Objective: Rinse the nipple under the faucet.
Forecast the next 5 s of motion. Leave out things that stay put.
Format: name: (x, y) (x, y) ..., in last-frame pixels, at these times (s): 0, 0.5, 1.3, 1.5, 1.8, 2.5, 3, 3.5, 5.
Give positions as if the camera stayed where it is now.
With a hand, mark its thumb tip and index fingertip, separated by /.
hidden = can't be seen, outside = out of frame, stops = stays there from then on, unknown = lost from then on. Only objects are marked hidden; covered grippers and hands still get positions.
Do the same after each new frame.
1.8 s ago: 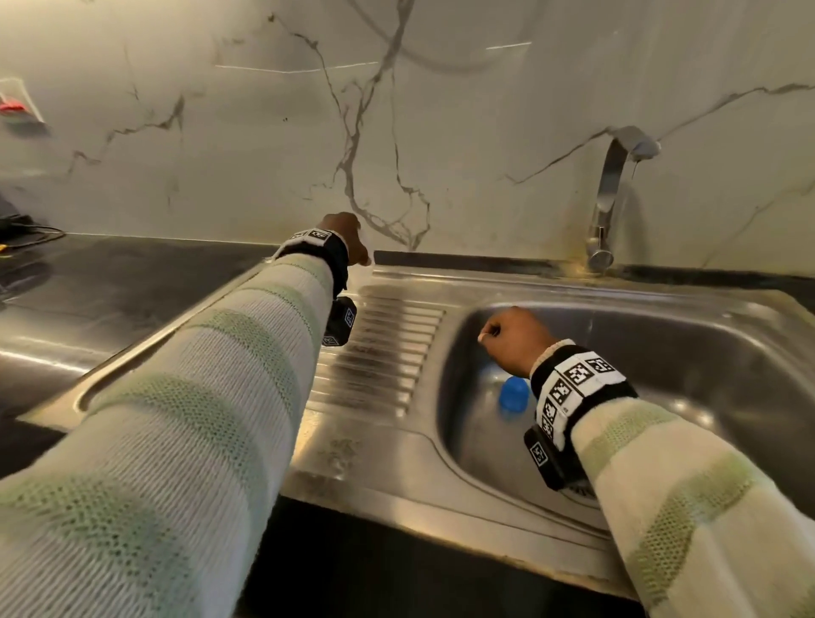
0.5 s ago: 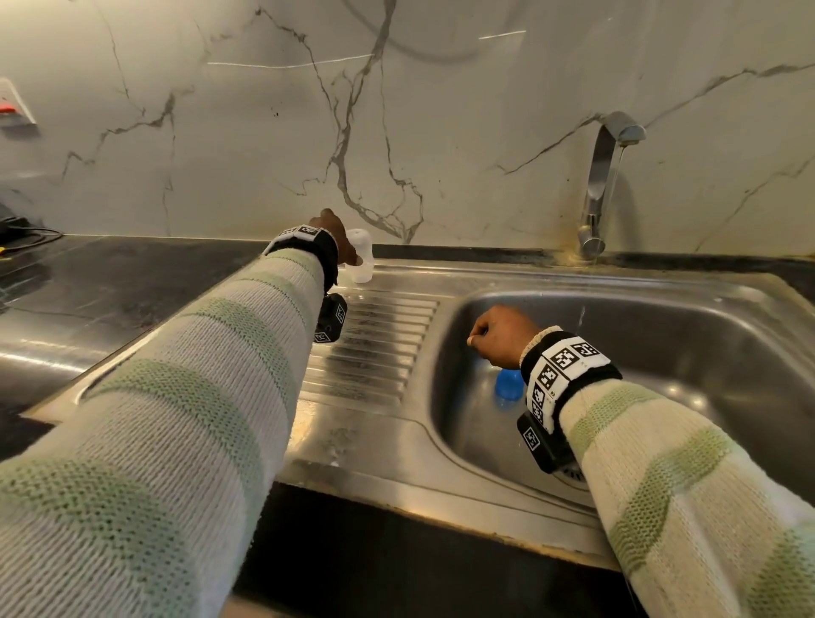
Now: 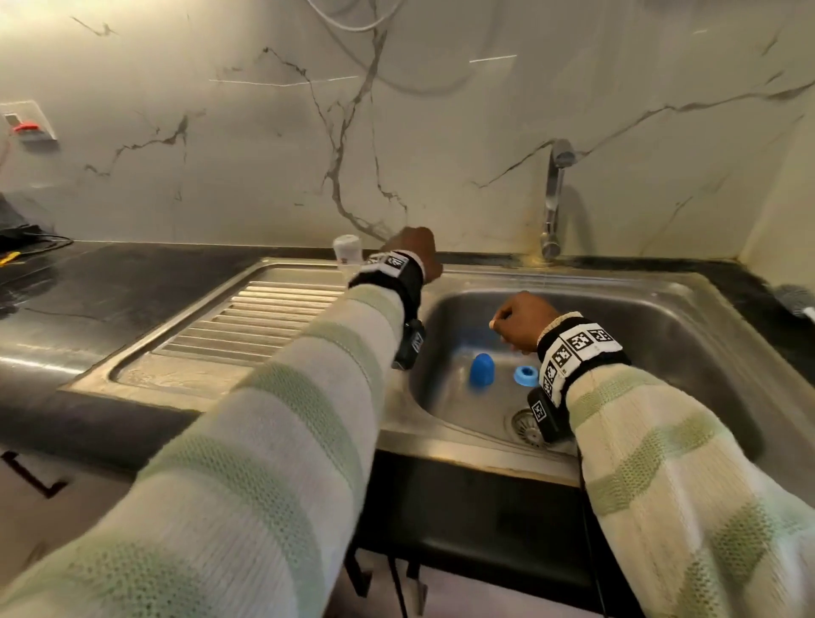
clear silicone bottle nipple: hidden hidden (544, 338) (545, 319) (547, 303) (544, 298) (543, 294) (543, 291) (542, 302)
left hand: (438, 266)/(426, 249) (522, 337)/(511, 335) (519, 328)/(514, 335) (534, 311)/(535, 324) (538, 303)/(539, 303) (535, 298)/(538, 289) (537, 297)/(546, 294) (544, 295)/(548, 299) (519, 313)/(521, 320)
right hand: (497, 326)/(500, 339) (558, 371)/(571, 372) (550, 340)/(552, 343) (554, 314)/(546, 318) (558, 297)/(549, 299) (554, 296)/(548, 295) (547, 296)/(548, 289) (546, 292)/(544, 289) (536, 312)/(547, 296)

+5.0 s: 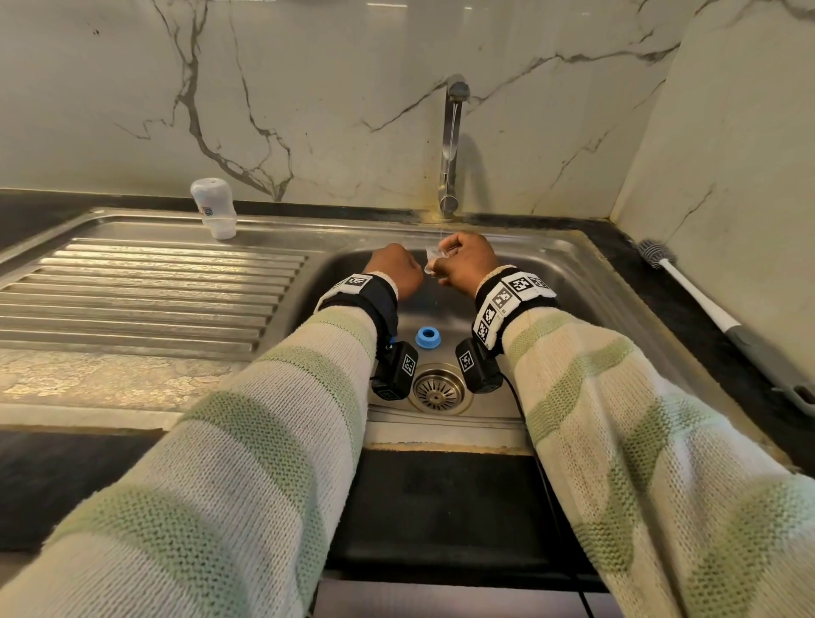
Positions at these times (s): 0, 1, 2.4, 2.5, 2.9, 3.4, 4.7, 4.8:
clear silicone bottle nipple: (434, 256) (451, 286) (453, 291) (444, 313) hidden hidden hidden (364, 251)
left hand: (412, 269)/(414, 277) (408, 270)/(408, 281) (413, 289)/(409, 289) (416, 299)/(410, 294) (416, 289)/(419, 284) (402, 297)/(390, 289) (405, 307)/(394, 298) (403, 287)/(396, 282)
right hand: (429, 268)/(439, 250) (448, 286)/(460, 291) (452, 291)/(462, 292) (447, 299)/(456, 300) (408, 270)/(424, 292) (420, 287)/(429, 299) (426, 303)/(425, 306) (435, 302)/(427, 304)

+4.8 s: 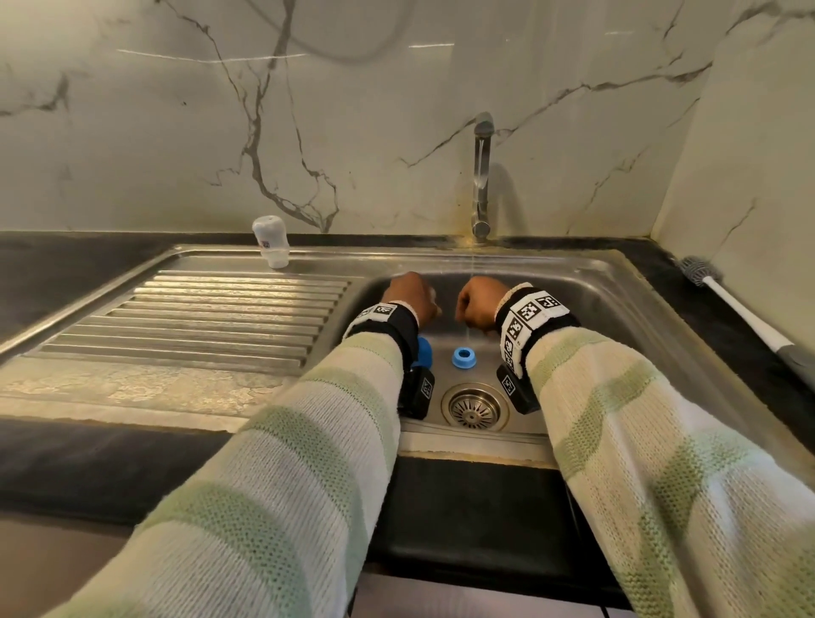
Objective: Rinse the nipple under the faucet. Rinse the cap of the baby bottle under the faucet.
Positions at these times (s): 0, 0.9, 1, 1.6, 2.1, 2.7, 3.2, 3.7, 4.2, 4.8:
clear silicone bottle nipple: (399, 274) hidden hidden hidden hidden (303, 258) stops
blue bottle screw ring: (463, 357) (463, 357) (463, 357) (463, 357) (463, 357) (463, 357) (463, 356) (460, 338) (463, 304) (469, 295)
left hand: (436, 308)/(429, 302) (301, 245)/(298, 249) (307, 253)/(300, 252) (305, 267)/(301, 262) (335, 247)/(325, 238) (457, 357)/(445, 349) (464, 371)/(460, 351) (467, 352)/(444, 351) (458, 305)/(460, 313) (466, 285)/(466, 290)
right hand: (467, 321)/(459, 323) (420, 336)/(417, 341) (421, 338)/(418, 342) (423, 338)/(424, 344) (443, 341)/(449, 345) (491, 325)/(505, 330) (490, 326)/(504, 332) (487, 326)/(498, 331) (465, 315)/(467, 317) (474, 301)/(471, 300)

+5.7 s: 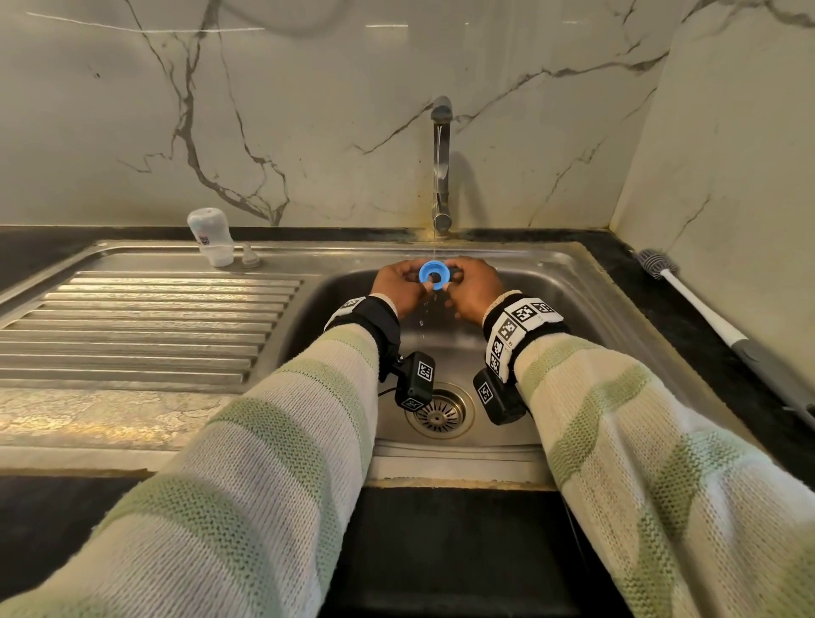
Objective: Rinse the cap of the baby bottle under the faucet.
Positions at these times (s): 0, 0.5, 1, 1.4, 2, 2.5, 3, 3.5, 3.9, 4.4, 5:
blue bottle screw ring: (434, 274) (438, 278) (439, 287) (428, 281) (429, 267) (437, 271) (433, 278) (451, 301) (459, 292) (429, 296) (429, 284)
left hand: (431, 291)/(428, 270) (426, 292)/(438, 283) (421, 291)/(440, 293) (422, 267)/(427, 284) (418, 265)/(424, 258) (425, 278)/(432, 273) (415, 278)/(429, 283) (412, 295)/(425, 304) (411, 309)/(401, 314) (430, 295)/(424, 303) (426, 282)/(427, 279)
right hand: (448, 285)/(439, 271) (446, 281)/(441, 277) (446, 279)/(451, 290) (438, 283)/(436, 298) (429, 280)/(425, 283) (430, 281)/(436, 278) (422, 291)/(435, 287) (444, 315)/(455, 294) (454, 316)/(458, 288) (425, 313)/(428, 296) (427, 298)/(423, 289)

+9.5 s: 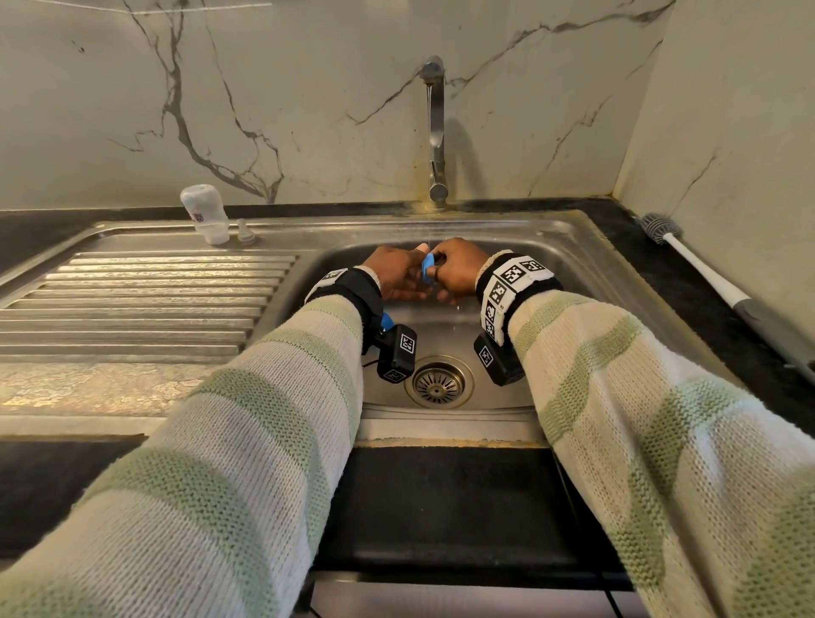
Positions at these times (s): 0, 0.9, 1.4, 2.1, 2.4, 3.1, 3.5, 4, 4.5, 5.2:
blue bottle screw ring: (429, 268) (453, 272) (448, 289) (455, 249) (449, 260) (437, 254) (429, 249) (363, 212) (270, 228) (277, 240)
left hand: (426, 248)/(430, 263) (408, 299)/(404, 298) (415, 308)/(410, 299) (421, 310)/(416, 310) (418, 303)/(415, 303) (422, 284)/(428, 266) (435, 271)/(437, 251) (371, 221)/(360, 210) (293, 227)/(258, 219) (285, 237)/(267, 224)
right hand: (427, 269)/(427, 270) (449, 280)/(465, 275) (442, 283)/(459, 275) (450, 269)/(464, 260) (447, 276)/(461, 267) (433, 266)/(440, 257) (419, 254)/(436, 250) (410, 245)/(422, 266) (379, 269)/(399, 292) (387, 273)/(401, 294)

